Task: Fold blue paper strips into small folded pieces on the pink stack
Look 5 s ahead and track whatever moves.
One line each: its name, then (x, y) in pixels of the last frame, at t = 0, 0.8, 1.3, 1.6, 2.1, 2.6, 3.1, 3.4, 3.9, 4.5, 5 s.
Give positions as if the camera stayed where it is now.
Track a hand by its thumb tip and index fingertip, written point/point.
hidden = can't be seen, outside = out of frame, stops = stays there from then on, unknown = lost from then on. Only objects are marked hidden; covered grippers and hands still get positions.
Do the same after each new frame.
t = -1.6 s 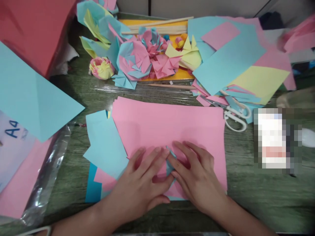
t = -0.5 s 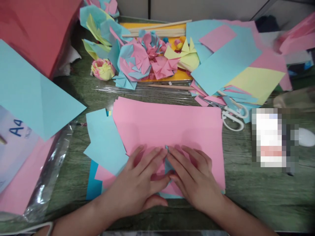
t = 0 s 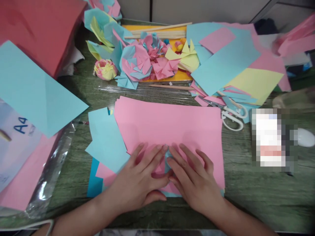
folded light blue paper strip: (168, 163) (169, 163) (169, 162) (169, 165) (168, 166) (166, 159) (161, 155) stops
left hand: (166, 199)/(170, 173) (166, 198)/(171, 172) (166, 197)/(172, 170) (164, 186)/(167, 156) (165, 184)/(168, 155) (161, 177)/(166, 155) (151, 177)/(162, 166) (155, 181)/(164, 168) (155, 181)/(165, 168) (159, 181)/(166, 167) (161, 182)/(167, 165)
right hand: (171, 176)/(168, 162) (172, 177)/(172, 167) (171, 175)/(174, 167) (171, 175)/(173, 166) (172, 176)/(173, 169) (180, 169)/(172, 161) (178, 173)/(167, 161) (175, 174)/(167, 159) (173, 174)/(167, 158) (176, 172)/(168, 158) (179, 169)/(170, 157)

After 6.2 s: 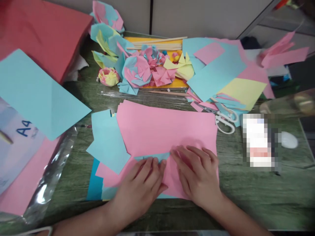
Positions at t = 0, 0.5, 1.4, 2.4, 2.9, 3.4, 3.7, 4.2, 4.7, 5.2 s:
left hand: (163, 184)/(166, 165) (164, 183)/(166, 163) (145, 173)/(154, 165) (146, 166)/(152, 161) (150, 163)/(153, 160) (150, 163)/(153, 160) (149, 161)/(153, 159) (150, 162)/(152, 160) (151, 162)/(151, 162) (150, 163)/(151, 159)
right hand: (180, 165)/(172, 153) (178, 168)/(169, 158) (183, 162)/(179, 157) (186, 165)/(177, 159) (181, 164)/(177, 161) (181, 160)/(179, 157) (180, 158)/(179, 155) (178, 157)/(179, 155) stops

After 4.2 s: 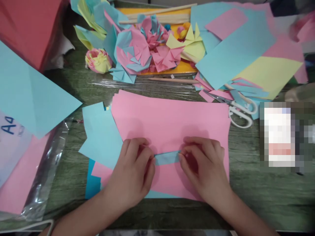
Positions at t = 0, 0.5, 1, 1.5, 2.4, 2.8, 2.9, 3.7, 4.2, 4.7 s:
folded light blue paper strip: (167, 158) (167, 158) (167, 158) (170, 157) (169, 158) (169, 158) (169, 159) (170, 161) (169, 166) (168, 166)
left hand: (151, 162)/(153, 160) (152, 161)/(152, 162) (151, 162)/(152, 158) (147, 165)/(167, 154) (172, 190)/(167, 165) (171, 191)/(166, 165) (172, 190)/(167, 165) (182, 194)/(174, 165) (169, 190)/(167, 168) (157, 164)/(160, 160)
right hand: (183, 156)/(184, 153) (183, 155)/(184, 154) (183, 155)/(184, 153) (183, 154)/(183, 153) (183, 154)/(184, 153) (182, 155)/(184, 154) (182, 155)/(185, 155) (184, 160)/(185, 152) (180, 159)/(182, 149) (179, 168)/(182, 164)

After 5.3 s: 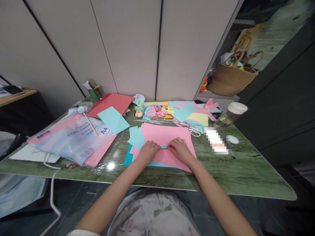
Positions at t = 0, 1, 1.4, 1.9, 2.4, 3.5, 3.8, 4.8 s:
left hand: (159, 151)/(161, 150) (164, 148)/(170, 150) (158, 151)/(162, 149) (156, 150)/(160, 148) (157, 149)/(158, 148) (157, 145)/(158, 146) (158, 146)/(157, 147) (157, 146)/(155, 146)

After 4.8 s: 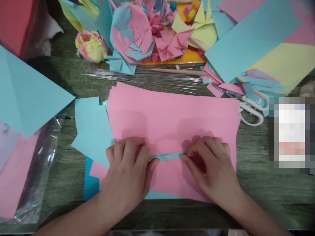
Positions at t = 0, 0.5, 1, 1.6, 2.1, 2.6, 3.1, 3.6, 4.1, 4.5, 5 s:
folded light blue paper strip: (168, 157) (172, 156) (173, 159) (173, 161) (172, 160) (171, 164) (169, 165) (170, 161) (211, 168) (215, 190) (209, 184)
left hand: (153, 160)/(147, 158) (147, 160)/(167, 156) (158, 189)/(168, 170) (176, 195)/(177, 165) (169, 194)/(173, 167) (159, 192)/(163, 171) (149, 186)/(158, 172) (152, 167)/(159, 161) (194, 189)/(183, 168) (202, 215)/(199, 188) (202, 207)/(199, 178)
right hand: (186, 157)/(190, 157) (187, 156)/(193, 160) (186, 158)/(192, 161) (188, 159)/(192, 162) (184, 161)/(188, 156) (187, 162)/(188, 158) (193, 163)/(190, 160) (192, 155)/(184, 147) (220, 172)/(207, 168) (235, 185)/(216, 179) (243, 175)/(214, 172)

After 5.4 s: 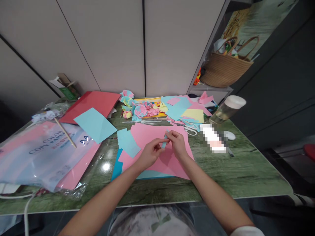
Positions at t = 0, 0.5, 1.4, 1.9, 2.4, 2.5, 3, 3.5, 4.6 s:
folded light blue paper strip: (165, 141) (164, 138) (167, 139) (165, 139) (165, 139) (165, 138) (163, 139) (162, 137) (159, 136)
left hand: (165, 148)/(169, 141) (165, 147)/(167, 137) (167, 149)/(170, 138) (166, 148)/(168, 137) (164, 147)/(166, 137) (164, 147)/(165, 137) (164, 147)/(162, 144) (158, 144)/(160, 140) (153, 138)/(153, 131)
right hand: (167, 132)/(168, 139) (168, 132)/(168, 137) (170, 133)/(170, 136) (169, 131)/(169, 136) (168, 131)/(167, 135) (168, 131)/(168, 134) (166, 132)/(166, 135) (168, 131)/(167, 132) (167, 133)/(166, 131)

